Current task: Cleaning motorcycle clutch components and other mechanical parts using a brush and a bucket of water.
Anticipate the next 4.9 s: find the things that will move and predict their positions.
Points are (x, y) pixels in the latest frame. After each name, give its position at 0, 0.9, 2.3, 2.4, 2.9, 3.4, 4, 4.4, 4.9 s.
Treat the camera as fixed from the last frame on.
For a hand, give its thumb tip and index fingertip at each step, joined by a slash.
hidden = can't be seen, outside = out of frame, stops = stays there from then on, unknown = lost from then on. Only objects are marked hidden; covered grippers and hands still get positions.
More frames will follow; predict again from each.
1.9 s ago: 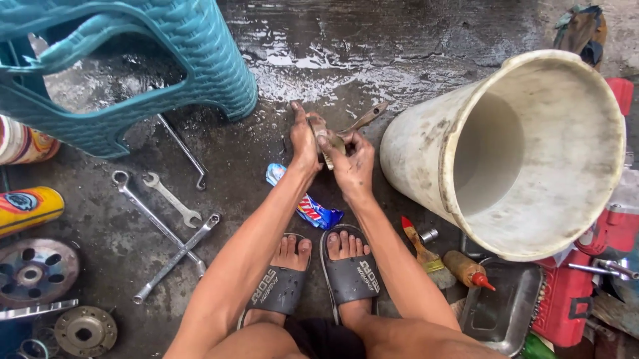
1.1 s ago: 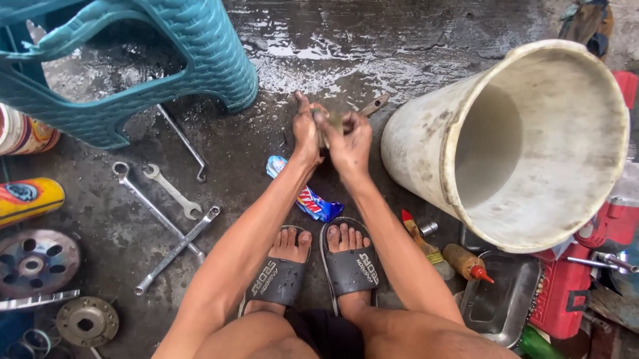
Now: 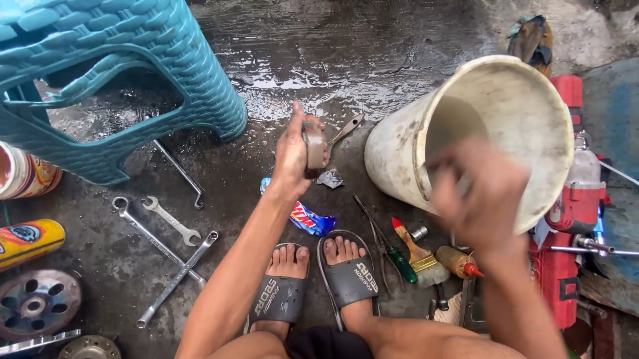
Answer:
curved metal clutch shoe: (313, 150) (330, 116) (310, 103) (306, 105) (285, 114) (300, 126) (263, 134) (292, 141) (287, 126)
left hand: (300, 106)/(325, 124) (351, 124)/(327, 84) (340, 113)/(314, 62) (326, 97)/(312, 69) (332, 145)/(311, 74) (323, 158)/(320, 82) (303, 147)/(282, 96) (323, 142)/(311, 101) (312, 133)/(292, 90)
right hand: (453, 152)/(443, 157) (342, 85)/(342, 107) (328, 63)/(318, 84) (318, 64)/(312, 87) (351, 109)/(344, 101) (321, 139)/(326, 119) (441, 135)/(433, 141) (459, 79)/(462, 96) (309, 95)/(310, 121)

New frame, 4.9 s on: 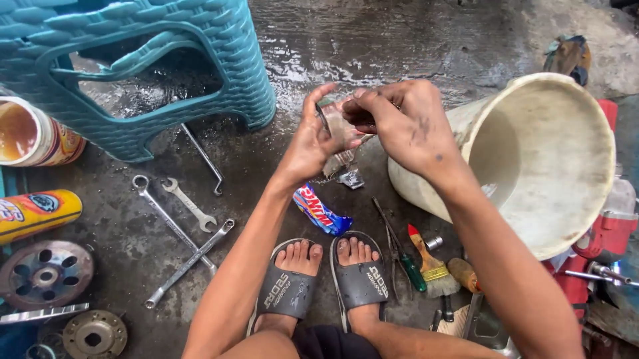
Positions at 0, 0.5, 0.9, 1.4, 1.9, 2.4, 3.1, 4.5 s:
curved metal clutch shoe: (334, 122) (297, 138) (311, 139) (311, 133) stops
wide paintbrush with brown wooden handle: (343, 157) (346, 142) (364, 119) (569, 118) (472, 91) (390, 106) (369, 114) (352, 140)
blue soap paste packet: (316, 208) (316, 208) (316, 208) (315, 198) (327, 181) (332, 174) (326, 174) (324, 170)
left hand: (346, 129)/(330, 82) (311, 146)/(299, 123) (318, 139)/(300, 135) (319, 201)/(303, 206) (330, 177)/(325, 147) (339, 186)/(317, 171) (327, 176)/(311, 174) (313, 178)/(301, 185)
right hand: (356, 90)/(352, 118) (341, 142)/(357, 152) (351, 135)/(371, 138) (575, 115)/(587, 112) (446, 93)/(432, 75) (399, 92)/(382, 91) (375, 104)/(361, 105) (355, 126)/(347, 133)

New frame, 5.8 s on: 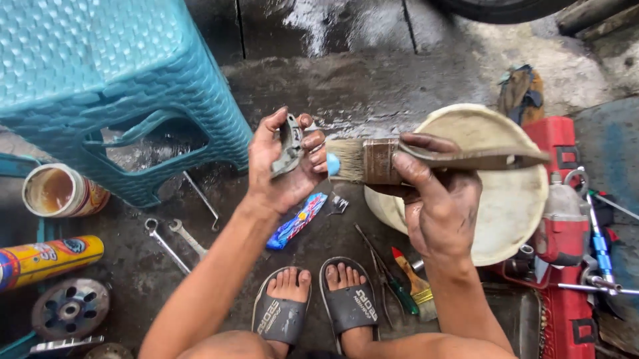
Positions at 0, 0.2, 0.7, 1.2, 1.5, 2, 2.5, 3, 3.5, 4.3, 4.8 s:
curved metal clutch shoe: (289, 149) (295, 162) (298, 167) (288, 174) (300, 172) (299, 179) (296, 172) (304, 161) (312, 144) (300, 149) (292, 148)
wide paintbrush with brown wooden handle: (424, 161) (374, 184) (344, 217) (486, 190) (455, 179) (342, 207) (327, 204) (343, 205) (335, 159) (340, 174) (328, 187)
left hand: (292, 109)/(304, 124) (290, 126)/(314, 142) (299, 134)/(314, 148) (289, 133)/(301, 140) (301, 145)/(315, 142) (309, 150)/(321, 141) (304, 145)/(314, 137) (306, 141)/(315, 136) (309, 118)/(314, 107) (285, 124)/(306, 122) (282, 123)/(304, 123)
right hand: (400, 165)/(415, 144) (360, 195)/(373, 175) (335, 238)/(337, 242) (451, 181)/(452, 172) (444, 186)/(445, 176) (334, 210)/(321, 218) (317, 213)/(308, 223) (327, 200)/(320, 199) (315, 152)/(312, 147) (316, 173)/(317, 175) (315, 189)/(304, 195)

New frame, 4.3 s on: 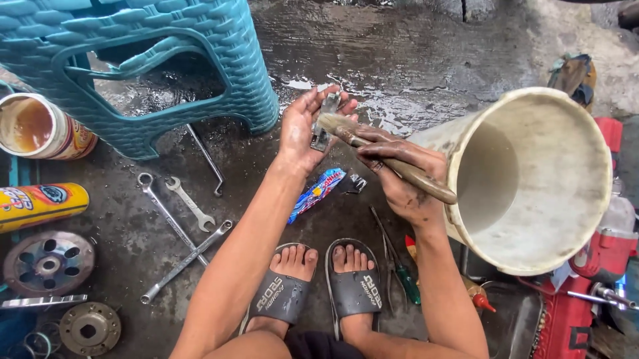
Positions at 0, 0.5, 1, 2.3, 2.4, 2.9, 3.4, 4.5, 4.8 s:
curved metal clutch shoe: (326, 120) (318, 118) (316, 116) (324, 125) (327, 122) (324, 125) (319, 125) (325, 134) (332, 125)
wide paintbrush with brown wooden handle: (384, 158) (368, 171) (364, 173) (351, 188) (365, 186) (403, 169) (411, 142) (381, 164) (379, 168)
left hand: (312, 88)/(336, 88) (309, 85)/(334, 89) (319, 82)/(327, 88) (336, 93)/(341, 92) (334, 91)/(339, 91) (331, 91)/(336, 92) (323, 89)/(330, 91) (334, 94)/(346, 100) (317, 86)/(347, 104)
right hand: (354, 153)/(356, 155) (351, 171)/(338, 178) (345, 165)/(341, 168) (328, 163)/(317, 151) (326, 162)/(318, 155) (364, 138)/(367, 129) (364, 140)/(369, 130) (338, 151)/(344, 141) (333, 157)/(337, 155)

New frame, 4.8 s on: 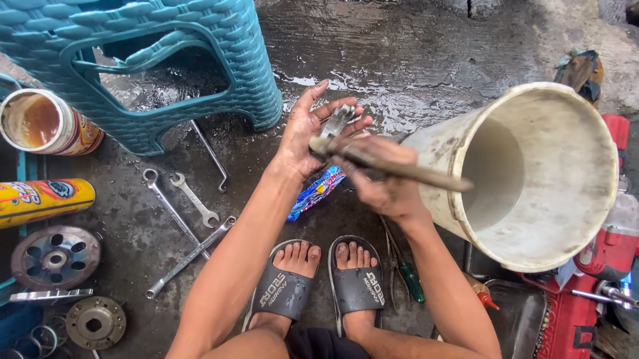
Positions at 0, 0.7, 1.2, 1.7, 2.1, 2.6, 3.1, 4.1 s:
curved metal clutch shoe: (335, 123) (324, 125) (321, 127) (319, 136) (321, 136) (320, 138) (321, 137) (317, 143)
wide paintbrush with brown wooden handle: (382, 165) (384, 172) (369, 167) (376, 169) (375, 180) (425, 144) (419, 148) (380, 174)
left hand: (321, 83)/(351, 101) (334, 92)/(343, 95) (338, 94)/(344, 103) (328, 93)/(336, 108) (327, 94)/(331, 109) (326, 101)/(337, 116) (330, 96)/(342, 111) (316, 96)/(335, 113)
right hand: (337, 153)/(341, 152) (351, 156)/(344, 149) (342, 158)/(336, 148) (342, 162)/(339, 150) (338, 168)/(336, 157) (353, 135)/(365, 119) (350, 143)/(364, 133) (353, 159)/(347, 147)

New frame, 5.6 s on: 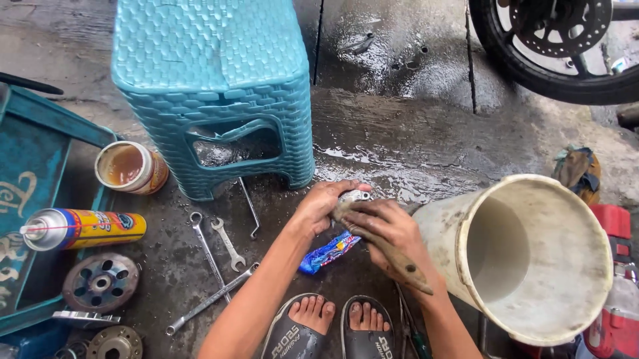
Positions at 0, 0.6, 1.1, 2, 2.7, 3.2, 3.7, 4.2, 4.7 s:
wide paintbrush with brown wooden handle: (379, 244) (379, 244) (387, 243) (406, 237) (422, 229) (412, 230) (415, 231) (370, 268) (435, 219)
left hand: (355, 184)/(362, 191) (350, 184)/(354, 190) (351, 180)/(355, 186) (366, 166)/(374, 165) (349, 164)/(365, 164) (351, 173)/(357, 174) (354, 173)/(361, 183) (350, 159)/(363, 171) (361, 176)/(364, 190)
right hand: (364, 224)/(351, 216) (360, 224)/(351, 213) (365, 230)/(353, 217) (380, 223)/(372, 213) (398, 210)/(397, 200) (392, 217)/(382, 211) (385, 211)/(384, 207) (358, 257)/(351, 223) (372, 204)/(382, 201)

